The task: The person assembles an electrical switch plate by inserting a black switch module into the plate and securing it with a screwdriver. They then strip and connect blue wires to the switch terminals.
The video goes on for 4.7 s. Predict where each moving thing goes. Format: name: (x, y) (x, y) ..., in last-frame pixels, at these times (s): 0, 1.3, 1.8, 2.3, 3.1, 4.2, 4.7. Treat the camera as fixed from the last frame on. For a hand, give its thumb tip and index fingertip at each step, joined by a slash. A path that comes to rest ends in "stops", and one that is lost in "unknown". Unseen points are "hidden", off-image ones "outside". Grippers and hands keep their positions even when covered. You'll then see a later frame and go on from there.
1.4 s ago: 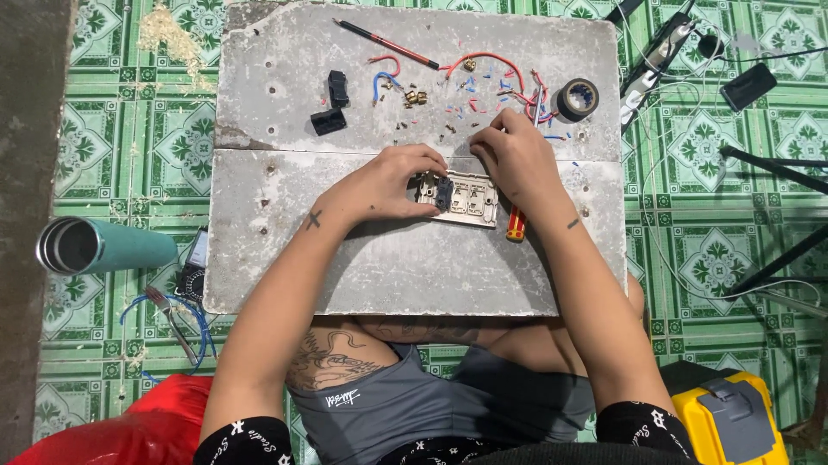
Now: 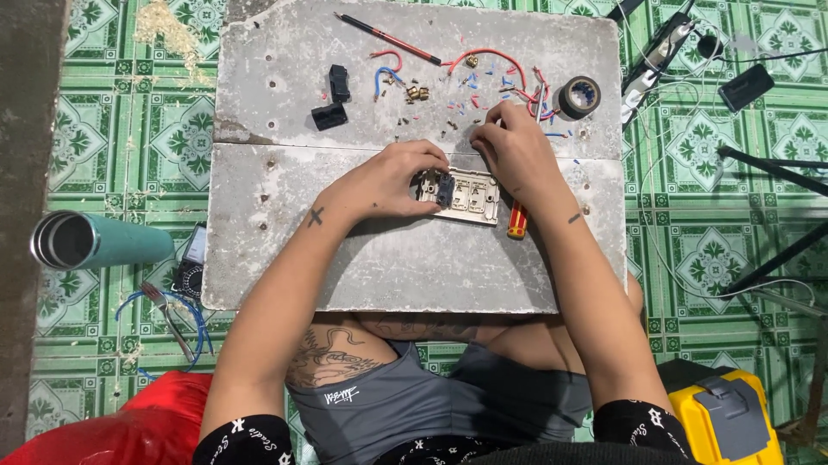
cream switch plate with black switch module: (459, 196) (446, 165) (442, 165) (441, 166) (440, 166) (441, 166) (447, 165)
left hand: (437, 211)/(446, 170) (428, 183)/(431, 147) stops
right hand: (478, 139)/(476, 139) (455, 165)/(450, 161) (448, 179)/(444, 176) (445, 179)/(445, 177) (446, 182)/(443, 180) (448, 182)/(444, 178) (496, 158)/(479, 151)

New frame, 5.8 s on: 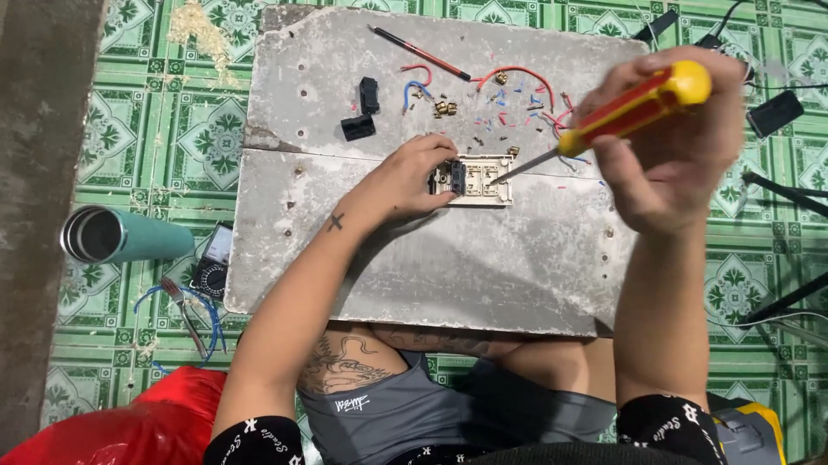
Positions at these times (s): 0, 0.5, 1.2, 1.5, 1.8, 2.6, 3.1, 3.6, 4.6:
red and yellow screwdriver: (589, 134) (527, 159) (512, 165) (513, 162) (517, 159) (524, 161) (520, 163) (521, 157) (482, 155)
right hand: (591, 133)/(636, 86) (528, 166)/(568, 107) (508, 178)/(555, 114) (508, 179)/(583, 116) (533, 170)/(574, 118) (542, 173)/(589, 122) (535, 179)/(582, 125) (543, 162)/(574, 123) (497, 159)/(467, 118)

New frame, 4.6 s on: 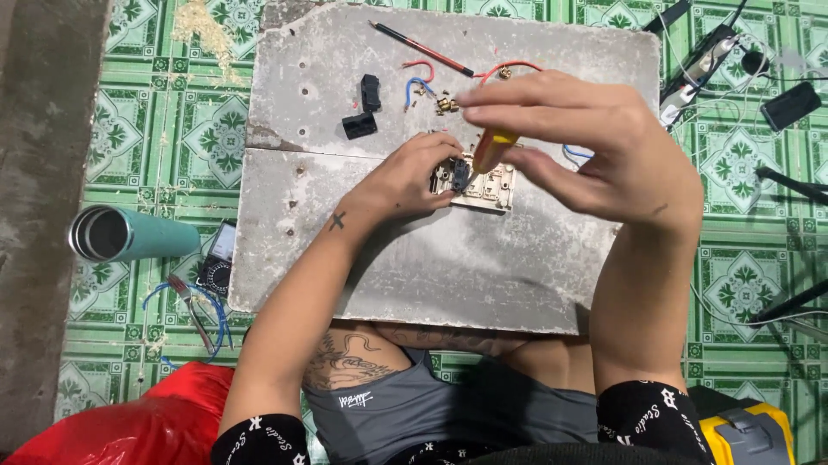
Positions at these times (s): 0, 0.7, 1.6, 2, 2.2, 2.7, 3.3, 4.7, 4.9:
red and yellow screwdriver: (485, 158) (524, 144) (521, 154) (518, 154) (513, 163) (513, 157) (512, 151) (504, 152) (504, 153)
right hand: (500, 162)/(470, 120) (529, 147)/(499, 108) (515, 169)/(493, 106) (508, 170)/(485, 107) (514, 175)/(484, 122) (512, 158)/(489, 106) (506, 163)/(489, 103) (489, 168)/(473, 115) (490, 167)/(471, 125)

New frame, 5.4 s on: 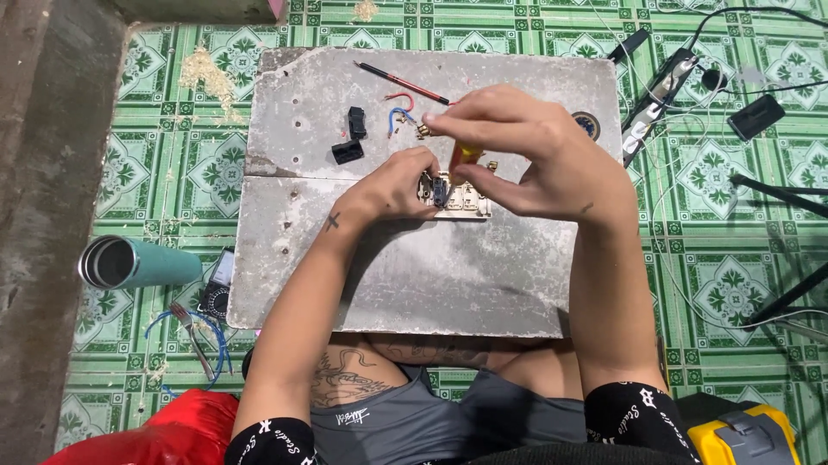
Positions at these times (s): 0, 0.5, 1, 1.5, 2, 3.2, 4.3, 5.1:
right hand: (450, 172)/(428, 123) (449, 174)/(427, 128) (459, 165)/(440, 107) (452, 167)/(435, 110) (454, 161)/(440, 102) (458, 171)/(432, 121) (457, 165)/(434, 109) (458, 153)/(435, 98)

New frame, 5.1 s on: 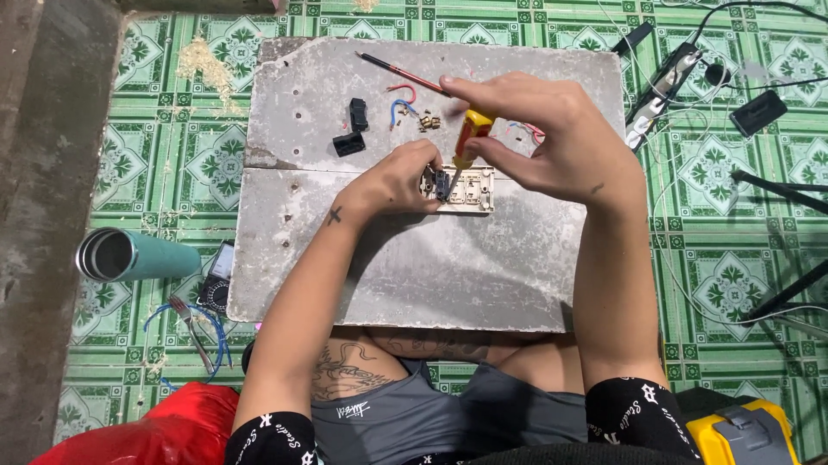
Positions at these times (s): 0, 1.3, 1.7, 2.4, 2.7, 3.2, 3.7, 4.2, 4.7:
red and yellow screwdriver: (467, 147) (473, 149) (478, 148) (471, 154) (463, 149) (472, 160) (467, 152) (468, 155) (483, 152)
right hand: (463, 145)/(441, 88) (470, 144)/(448, 87) (468, 157)/(458, 105) (459, 168)/(453, 117) (453, 155)/(433, 102) (459, 174)/(446, 132) (451, 159)/(435, 101) (449, 168)/(437, 124) (467, 150)/(473, 106)

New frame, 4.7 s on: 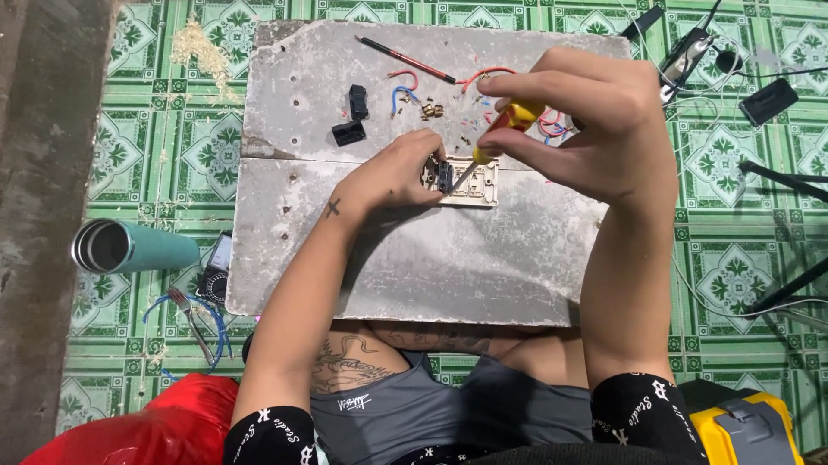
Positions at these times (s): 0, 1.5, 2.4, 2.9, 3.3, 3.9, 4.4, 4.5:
cream switch plate with black switch module: (459, 181) (466, 196) stops
red and yellow screwdriver: (492, 142) (581, 73) (546, 104) stops
short bent blue wire: (400, 90) (400, 90) (400, 90) (400, 90) (406, 92) (418, 107) (476, 141) (477, 143)
left hand: (442, 196)/(438, 165) (445, 205)/(454, 176) (448, 141)/(452, 149) (387, 101)/(397, 95) (397, 121)/(395, 112) (398, 115)/(397, 113) (449, 147)/(454, 140) (452, 150)/(457, 144)
right hand: (475, 140)/(482, 92) (598, 87)/(634, 79) (568, 136)/(563, 134) (557, 141)/(565, 136) (542, 143)/(547, 134) (538, 144)/(541, 130) (491, 143)/(490, 119) (479, 149)/(475, 125)

